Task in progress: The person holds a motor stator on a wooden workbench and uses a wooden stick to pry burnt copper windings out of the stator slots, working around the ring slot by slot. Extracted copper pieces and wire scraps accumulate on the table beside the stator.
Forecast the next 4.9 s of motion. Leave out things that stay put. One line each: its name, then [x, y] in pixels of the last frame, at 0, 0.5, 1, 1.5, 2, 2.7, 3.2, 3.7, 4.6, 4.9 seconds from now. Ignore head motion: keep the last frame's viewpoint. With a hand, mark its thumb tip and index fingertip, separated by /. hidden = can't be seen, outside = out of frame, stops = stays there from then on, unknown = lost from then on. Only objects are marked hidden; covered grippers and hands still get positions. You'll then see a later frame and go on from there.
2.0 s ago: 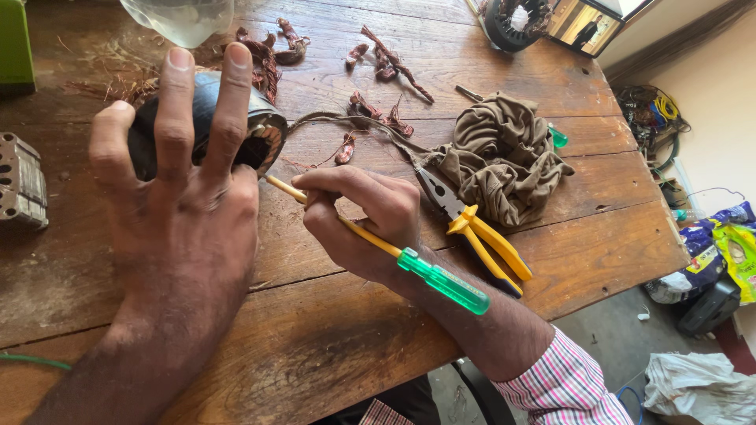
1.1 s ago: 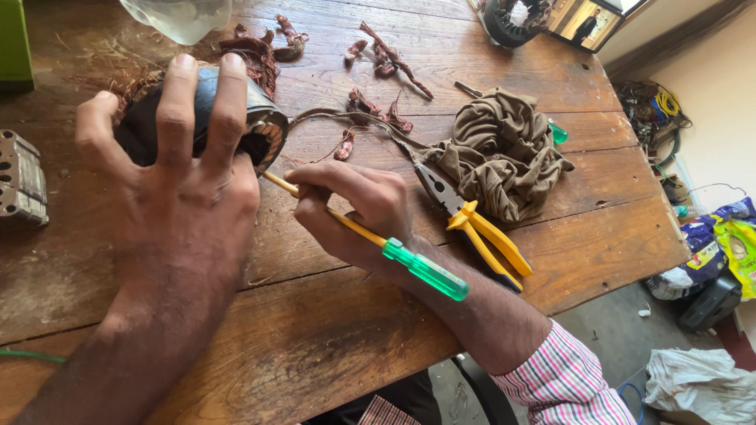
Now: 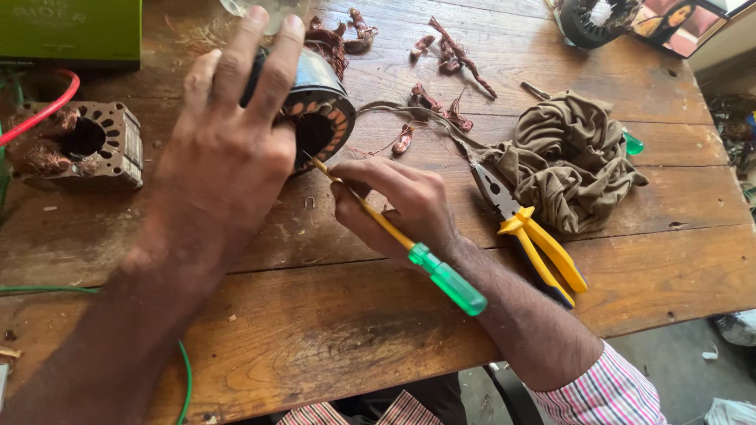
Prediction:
black round motor stator: [298, 109] [296, 108] [266, 112] [271, 111] [275, 111] [281, 111] stops
green-handled screwdriver with yellow shaft: [399, 236] [391, 247] [388, 245] [388, 243] [387, 243] [398, 248] [395, 244] [383, 230] [404, 243] [405, 249]
left hand: [265, 133]/[258, 142] [306, 167]/[290, 140] [269, 156]/[245, 156] [289, 141]/[271, 126] [301, 130]/[274, 133] [311, 143]/[286, 141] [262, 89]/[244, 58] [259, 66]/[261, 84] [260, 65]/[284, 93] [261, 65]/[280, 97]
right hand: [338, 191]/[332, 170] [330, 200]/[324, 180] [332, 204]/[327, 179] [332, 203]/[327, 179] [333, 203]/[326, 177] [338, 191]/[330, 172] [337, 196]/[333, 182] [326, 195]/[314, 165] [348, 202]/[339, 192] [346, 206]/[337, 194]

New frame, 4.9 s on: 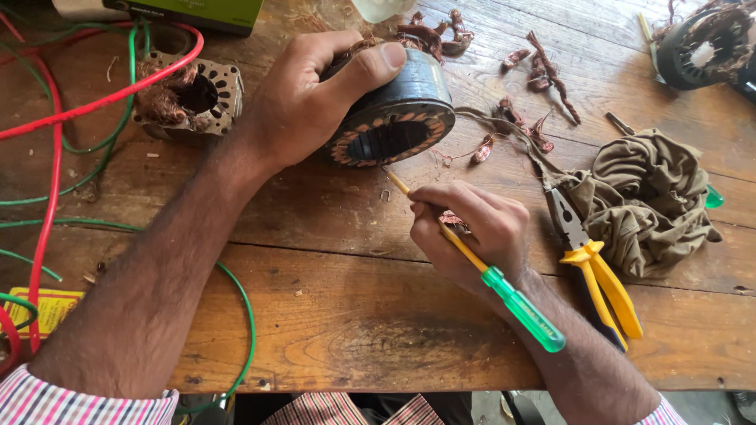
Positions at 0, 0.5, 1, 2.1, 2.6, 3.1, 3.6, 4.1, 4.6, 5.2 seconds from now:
green-handled screwdriver with yellow shaft: [475, 260] [475, 263] [479, 258] [497, 250] [502, 244] [505, 243] [497, 246] [497, 244] [492, 255] [487, 258]
left hand: [390, 55]/[385, 88] [388, 56]/[387, 88] [388, 56]/[383, 90] [392, 49]/[390, 84] [399, 53]/[390, 87] [401, 54]/[393, 84] [400, 52]/[392, 83] [398, 53]/[393, 85] [434, 112]/[409, 43] [377, 146]/[429, 52]
right hand: [422, 206]/[418, 193] [422, 207]/[414, 188] [427, 203]/[416, 187] [439, 197]/[425, 165] [429, 198]/[421, 176] [431, 199]/[423, 177] [426, 200]/[418, 175] [427, 197]/[417, 173] [426, 208]/[418, 185] [427, 209]/[415, 181]

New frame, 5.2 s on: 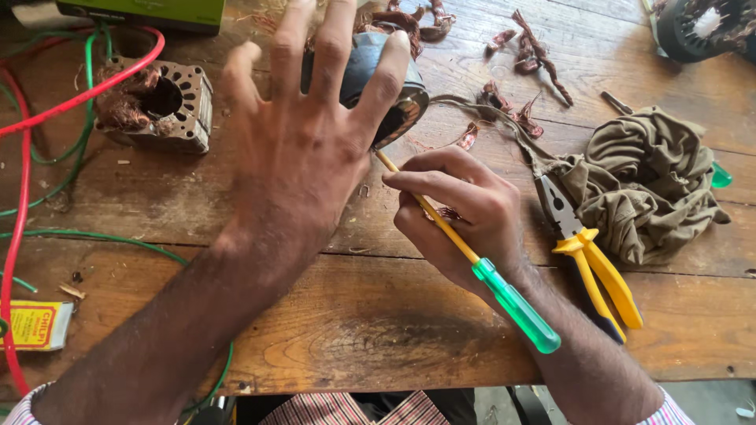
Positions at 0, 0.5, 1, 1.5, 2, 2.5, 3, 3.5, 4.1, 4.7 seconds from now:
black round motor stator: [364, 90] [362, 92] [362, 92] [362, 92] [362, 91] [362, 90] [359, 94] [354, 91] [354, 90] [346, 94]
green-handled screwdriver with yellow shaft: [468, 251] [473, 248] [476, 248] [476, 247] [475, 247] [472, 245] [467, 241] [462, 240] [462, 241] [477, 231]
left hand: [355, 140]/[394, 39] [350, 110]/[397, 40] [368, 138]/[399, 37] [368, 153]/[398, 37] [371, 153]/[399, 36] [371, 147]/[394, 45] [328, 114]/[390, 38] [352, 135]/[385, 47] [359, 125]/[400, 68] [376, 167]/[374, 152]
right hand: [405, 203]/[391, 175] [411, 196]/[399, 170] [412, 193]/[400, 168] [412, 194]/[400, 167] [411, 195]/[400, 168] [411, 195]/[400, 167] [409, 196]/[397, 165] [406, 198]/[397, 165] [406, 196]/[397, 165] [415, 191]/[411, 157]

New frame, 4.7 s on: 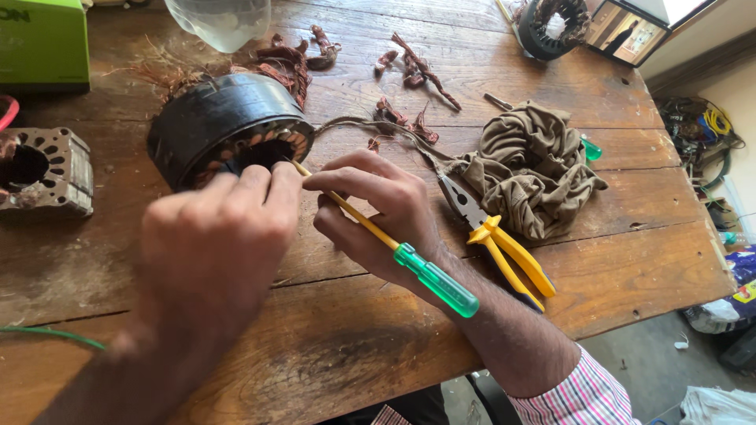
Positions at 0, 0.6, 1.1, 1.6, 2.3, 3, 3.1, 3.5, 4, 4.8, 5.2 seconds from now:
black round motor stator: [230, 132] [228, 133] [231, 132] [231, 132] [230, 134] [230, 134] [230, 134] [230, 127] [232, 135] [248, 130] [248, 130]
green-handled screwdriver with yellow shaft: [386, 240] [376, 247] [378, 244] [376, 244] [374, 247] [374, 250] [375, 249] [380, 255] [376, 258] [372, 226] [386, 203]
left hand: [278, 197]/[272, 184] [246, 206]/[237, 202] [245, 200]/[244, 189] [250, 199]/[244, 195] [238, 198]/[225, 195] [251, 184]/[243, 148] [249, 179]/[240, 152] [290, 190]/[289, 164] [242, 167]/[247, 159] [264, 213]/[232, 178] [264, 198]/[239, 174]
right hand: [322, 213]/[308, 182] [313, 219]/[297, 190] [317, 217]/[302, 187] [317, 217]/[299, 188] [313, 217]/[297, 190] [308, 216]/[294, 193] [309, 216]/[295, 193] [310, 219]/[315, 192] [306, 223]/[300, 202] [306, 202]/[297, 189] [315, 183]/[307, 177]

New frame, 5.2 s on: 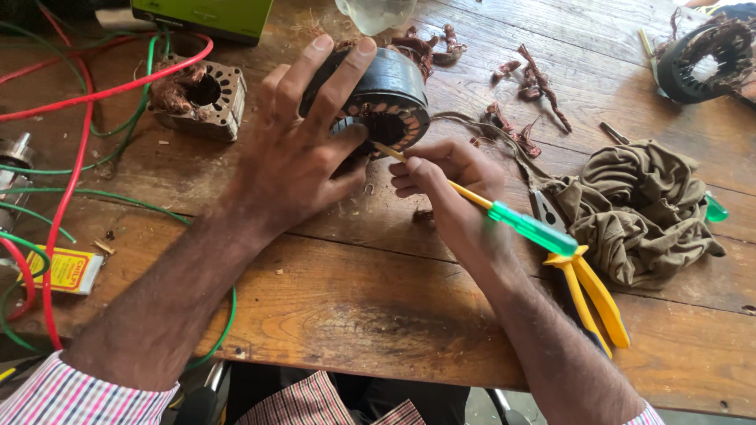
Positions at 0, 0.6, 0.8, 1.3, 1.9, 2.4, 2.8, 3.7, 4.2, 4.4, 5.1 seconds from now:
black round motor stator: [370, 103] [370, 102] [370, 102] [372, 102] [372, 104] [372, 103] [370, 102] [358, 101] stops
green-handled screwdriver with yellow shaft: [475, 198] [467, 216] [467, 219] [455, 237] [435, 251] [450, 237] [472, 224] [446, 226] stops
left hand: [364, 166]/[351, 139] [364, 164]/[360, 142] [364, 166]/[362, 141] [368, 165]/[356, 142] [373, 164]/[359, 141] [376, 156]/[374, 133] [368, 159]/[371, 131] [367, 153]/[366, 135] [368, 153]/[354, 132] [362, 150]/[352, 120] [360, 145]/[339, 124]
right hand: [414, 163]/[407, 157] [408, 172]/[407, 165] [409, 176]/[406, 167] [401, 198]/[397, 182] [390, 203]/[376, 182] [394, 192]/[386, 175] [408, 171]/[414, 162] [397, 180]/[405, 165] stops

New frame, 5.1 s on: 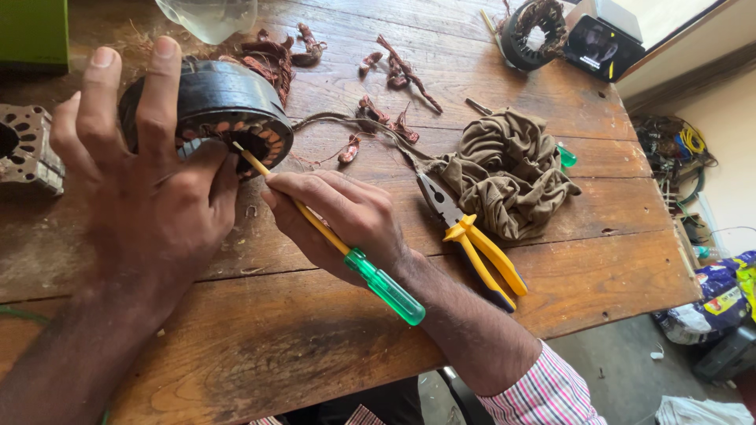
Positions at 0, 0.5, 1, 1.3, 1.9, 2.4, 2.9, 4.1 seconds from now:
black round motor stator: [208, 120] [221, 119] stops
green-handled screwdriver with yellow shaft: [333, 238] [336, 249] [332, 246] [341, 239] [348, 230] [365, 209] [361, 193] [335, 236]
left hand: [229, 166]/[199, 148] [214, 153]/[202, 144] [237, 190]/[209, 147] [223, 170]/[214, 145] [247, 187]/[228, 146] [251, 193]/[244, 153] [251, 192]/[248, 137] [256, 192]/[235, 144]
right hand: [271, 199]/[273, 181] [281, 202]/[276, 187] [280, 213]/[268, 192] [286, 210]/[269, 193] [293, 200]/[276, 184] [301, 182]/[288, 175] [303, 163]/[284, 149] [283, 200]/[262, 187]

